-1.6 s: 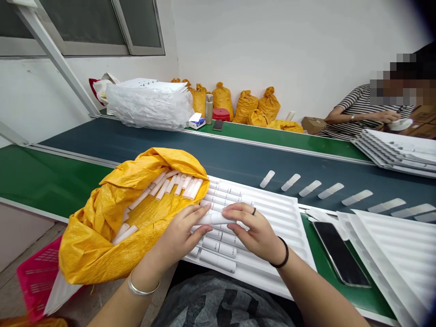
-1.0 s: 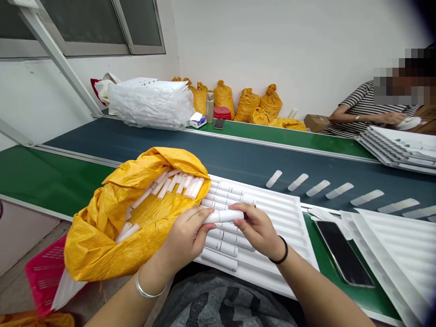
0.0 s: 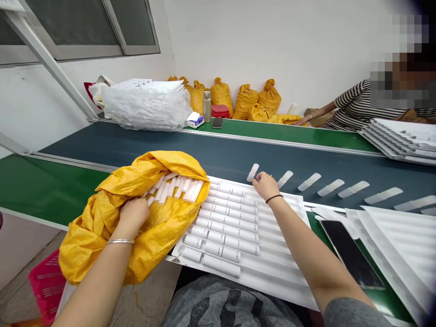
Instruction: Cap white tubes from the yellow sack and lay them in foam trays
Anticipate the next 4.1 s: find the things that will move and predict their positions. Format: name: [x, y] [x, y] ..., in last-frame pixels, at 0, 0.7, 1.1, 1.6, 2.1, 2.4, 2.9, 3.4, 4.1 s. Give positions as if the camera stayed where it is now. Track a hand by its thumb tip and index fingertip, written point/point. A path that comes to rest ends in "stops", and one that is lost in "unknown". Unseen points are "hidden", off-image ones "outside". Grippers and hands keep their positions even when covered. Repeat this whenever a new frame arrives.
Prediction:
capped white tube: [253, 172] [271, 182] stops
white tube: hidden [251, 225] [262, 234] [244, 244] [237, 238] [237, 244] [250, 177] [252, 175] [276, 181]
translucent white cap: hidden hidden hidden hidden [213, 248] [215, 253] [246, 178] [255, 168] [282, 173]
left hand: [147, 208]/[147, 207] [204, 219]/[192, 195] [208, 222]/[204, 209] [209, 229]/[213, 215] [208, 233]/[214, 217] [211, 237]/[220, 221] [219, 284]/[234, 253] [200, 304]/[209, 251] [176, 206]/[180, 197]
right hand: [253, 180]/[256, 180] [237, 218]/[233, 210] [247, 221]/[239, 207] [243, 222]/[235, 210] [241, 221]/[234, 211] [240, 226]/[233, 216] [245, 181]/[244, 179] [256, 178]/[260, 179] [233, 195]/[231, 189]

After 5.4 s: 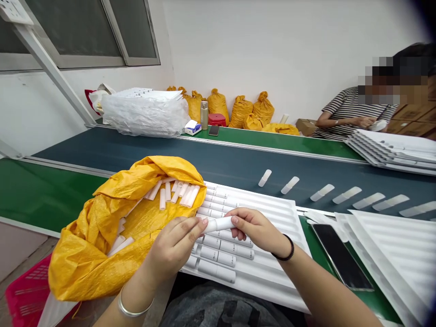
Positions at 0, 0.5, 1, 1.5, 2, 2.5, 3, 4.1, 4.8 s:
white tube: hidden hidden hidden hidden [254, 177] [285, 186] stops
translucent white cap: [209, 226] hidden hidden hidden [258, 171] [291, 180] stops
white tube: hidden hidden hidden hidden hidden [230, 204] [228, 207] [225, 217] [228, 191]
translucent white cap: hidden hidden hidden hidden hidden [166, 189] [199, 207] [203, 223] [220, 190]
left hand: [194, 235]/[209, 223] [200, 230]/[206, 217] [198, 235]/[209, 223] [206, 243]/[213, 227] [158, 203]/[165, 200] [168, 198]/[173, 196] [196, 211]/[186, 203] [202, 231]/[207, 217] [176, 214]/[177, 196]
right hand: [230, 217]/[225, 222] [234, 222]/[226, 210] [232, 217]/[228, 224] [227, 237]/[219, 230] [249, 178]/[251, 178] [237, 203]/[236, 200] [231, 207]/[225, 203] [231, 216]/[224, 211] [230, 198]/[230, 194]

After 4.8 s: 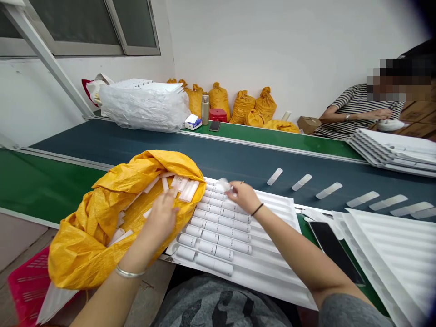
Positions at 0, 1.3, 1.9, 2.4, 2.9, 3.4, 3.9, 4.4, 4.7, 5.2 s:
white tube: [228, 187] [288, 185] stops
translucent white cap: [220, 186] [263, 171] stops
white tube: hidden [238, 215] [212, 214] [229, 181] [247, 179] [259, 182] stops
translucent white cap: hidden [204, 215] [191, 218] [220, 178] [251, 172] [272, 177] stops
white tube: hidden hidden hidden hidden hidden [242, 214] [246, 218] hidden [232, 222] [217, 221]
translucent white cap: hidden hidden hidden hidden [171, 186] [192, 204] [200, 210] [213, 215] [205, 224] [202, 224]
left hand: [176, 208]/[176, 191] [204, 217]/[196, 206] [204, 222]/[210, 209] [183, 201]/[185, 188] [170, 194]/[173, 191] [192, 208]/[186, 199] [191, 215]/[189, 205] [207, 221]/[206, 209] [206, 226]/[208, 214] [205, 229]/[212, 216]
right hand: [230, 194]/[230, 190] [237, 213]/[229, 203] [228, 214]/[222, 204] [232, 186]/[232, 181] [252, 183]/[257, 181] [251, 217]/[246, 215] [255, 220]/[250, 217] [247, 215]/[239, 204] [240, 222]/[231, 210] [232, 222]/[226, 213]

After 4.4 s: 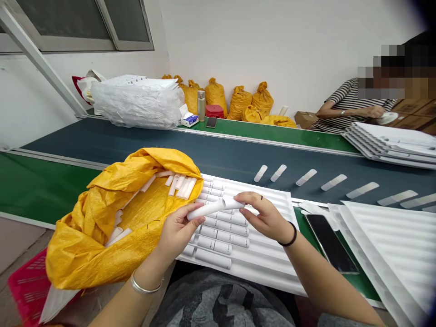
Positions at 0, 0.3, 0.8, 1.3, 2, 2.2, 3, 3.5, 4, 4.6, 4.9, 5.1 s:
white tube: hidden [220, 213] [206, 214] [237, 186] [250, 176] stops
translucent white cap: [206, 210] [194, 219] [190, 218] [229, 183] [267, 169] stops
white tube: hidden hidden hidden hidden [229, 202] [229, 202] [225, 208] [213, 214] [204, 212] [245, 174] [249, 172] [249, 172]
translucent white cap: hidden hidden hidden hidden [174, 184] [174, 188] [185, 228] [172, 230] hidden [250, 166] [253, 165] [253, 165]
white tube: hidden hidden hidden hidden hidden hidden hidden hidden hidden [226, 210] [226, 209] [224, 198]
translucent white cap: hidden hidden hidden hidden hidden hidden hidden hidden hidden [167, 189] [179, 187] [199, 196]
left hand: [205, 217]/[203, 206] [203, 222]/[205, 210] [202, 225]/[209, 212] [173, 193]/[178, 191] [170, 196]/[174, 195] [179, 197]/[179, 187] [194, 219]/[195, 204] [194, 223]/[197, 207] [201, 222]/[205, 206] [169, 194]/[171, 190] [181, 192]/[180, 185] [198, 205]/[200, 194]
right hand: [244, 210]/[235, 199] [237, 216]/[228, 205] [229, 217]/[223, 208] [235, 186]/[235, 181] [237, 197]/[235, 196] [234, 204]/[231, 201] [234, 205]/[227, 196] [228, 212]/[220, 201] [217, 217]/[212, 207] [245, 181]/[249, 181] [233, 210]/[231, 208] [229, 202]/[227, 195]

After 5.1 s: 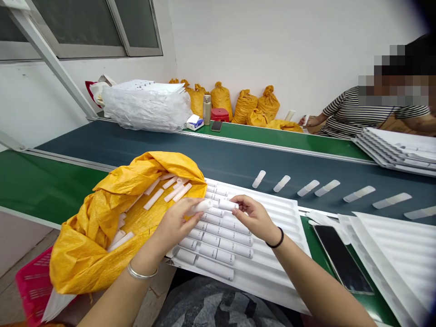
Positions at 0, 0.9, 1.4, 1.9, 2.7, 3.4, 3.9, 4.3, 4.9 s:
white tube: [228, 205] [231, 213] [231, 204] [249, 178] [262, 186] stops
translucent white cap: [203, 206] [206, 216] [216, 203] [252, 170] [307, 186] stops
white tube: hidden hidden hidden [227, 226] [235, 221] [239, 217] [234, 220] [231, 219] [226, 213]
translucent white cap: hidden hidden hidden [173, 203] hidden hidden hidden hidden [217, 208]
left hand: [201, 212]/[204, 201] [200, 221]/[208, 209] unknown
right hand: [234, 210]/[231, 202] [237, 215]/[231, 207] [230, 206]/[230, 199] [249, 182]/[253, 177] [242, 223]/[237, 212] [243, 222]/[239, 211] [241, 217]/[236, 210] [239, 215]/[234, 217] [226, 214]/[225, 207]

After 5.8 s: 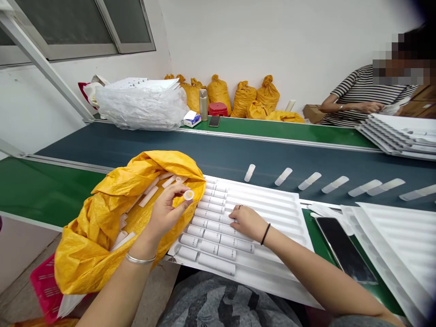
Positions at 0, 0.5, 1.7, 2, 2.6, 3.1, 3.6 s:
white tube: [228, 220] [236, 203] [238, 172] [239, 174] [241, 181] stops
translucent white cap: [188, 194] [206, 212] [241, 166] [242, 167] [244, 173] stops
white tube: hidden hidden hidden hidden [212, 201] [220, 204] [212, 216]
translucent white cap: hidden hidden [153, 190] [167, 197] [191, 206] [193, 211] [193, 219]
left hand: [191, 199]/[188, 191] [203, 217]/[204, 205] [157, 194]/[155, 187] [170, 200]/[168, 195] [191, 213]/[194, 200] [190, 217]/[194, 205] [186, 225]/[194, 212]
right hand: [234, 223]/[233, 222] [238, 211]/[232, 199] [238, 176]/[240, 176] unknown

